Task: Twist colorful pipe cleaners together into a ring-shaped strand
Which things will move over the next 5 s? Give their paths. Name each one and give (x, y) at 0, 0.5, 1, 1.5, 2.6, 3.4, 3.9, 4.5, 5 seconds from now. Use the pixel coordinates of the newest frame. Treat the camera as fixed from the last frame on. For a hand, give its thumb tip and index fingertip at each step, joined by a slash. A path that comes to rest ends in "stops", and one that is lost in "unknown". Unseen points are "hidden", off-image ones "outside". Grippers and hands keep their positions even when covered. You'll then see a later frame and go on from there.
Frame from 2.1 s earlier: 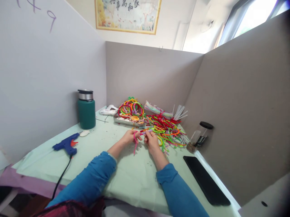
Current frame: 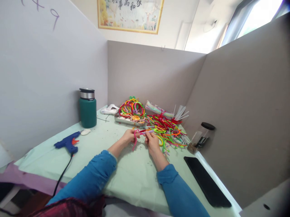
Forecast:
pink pipe cleaner: (135, 137) (135, 137) (136, 137) (136, 136) (135, 135) (140, 134) stops
left hand: (143, 134)/(139, 136) (141, 134)/(140, 136) (142, 134)/(140, 137) (142, 134)/(140, 135) (139, 127)/(140, 132) (143, 134)/(141, 133) stops

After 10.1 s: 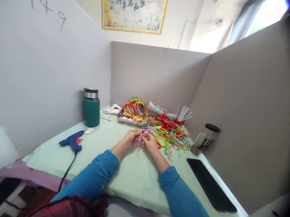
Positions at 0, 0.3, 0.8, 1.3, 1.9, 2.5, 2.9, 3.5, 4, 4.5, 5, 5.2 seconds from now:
right hand: (141, 136)/(143, 137) (142, 137)/(143, 139) (146, 132)/(145, 134) (147, 132)/(144, 132) (148, 131)/(145, 132) (148, 131)/(146, 132) (148, 131)/(147, 132) (149, 131)/(149, 133) (148, 132)/(147, 135) (147, 132)/(146, 133) stops

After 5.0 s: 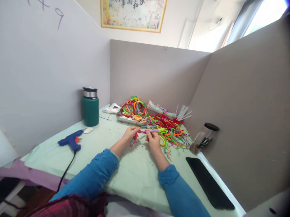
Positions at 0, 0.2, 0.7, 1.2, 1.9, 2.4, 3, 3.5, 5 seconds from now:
pink pipe cleaner: (137, 134) (138, 136) (142, 137) (143, 137) (144, 137) (143, 134) stops
left hand: (141, 128)/(140, 132) (142, 129)/(142, 134) (144, 131)/(141, 137) (145, 132)/(142, 136) (145, 133)/(143, 135) (143, 130)/(141, 133) (143, 130)/(141, 133) (145, 131)/(143, 134) (143, 136)/(145, 136)
right hand: (147, 131)/(146, 131) (148, 130)/(146, 131) (148, 130)/(145, 131) (149, 130)/(147, 131) (148, 130)/(147, 132) (143, 133)/(142, 136) (142, 134)/(142, 135) (147, 131)/(146, 129) (146, 132)/(146, 134)

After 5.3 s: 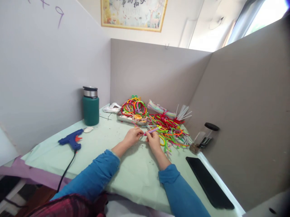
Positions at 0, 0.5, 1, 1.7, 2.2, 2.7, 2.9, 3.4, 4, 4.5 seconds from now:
left hand: (142, 134)/(144, 135) (145, 134)/(142, 141) (145, 135)/(143, 135) (146, 134)/(143, 133) (145, 134)/(144, 135) (145, 131)/(144, 136) (146, 132)/(144, 137) (147, 133)/(144, 137) (146, 134)/(143, 136) (145, 134)/(143, 135)

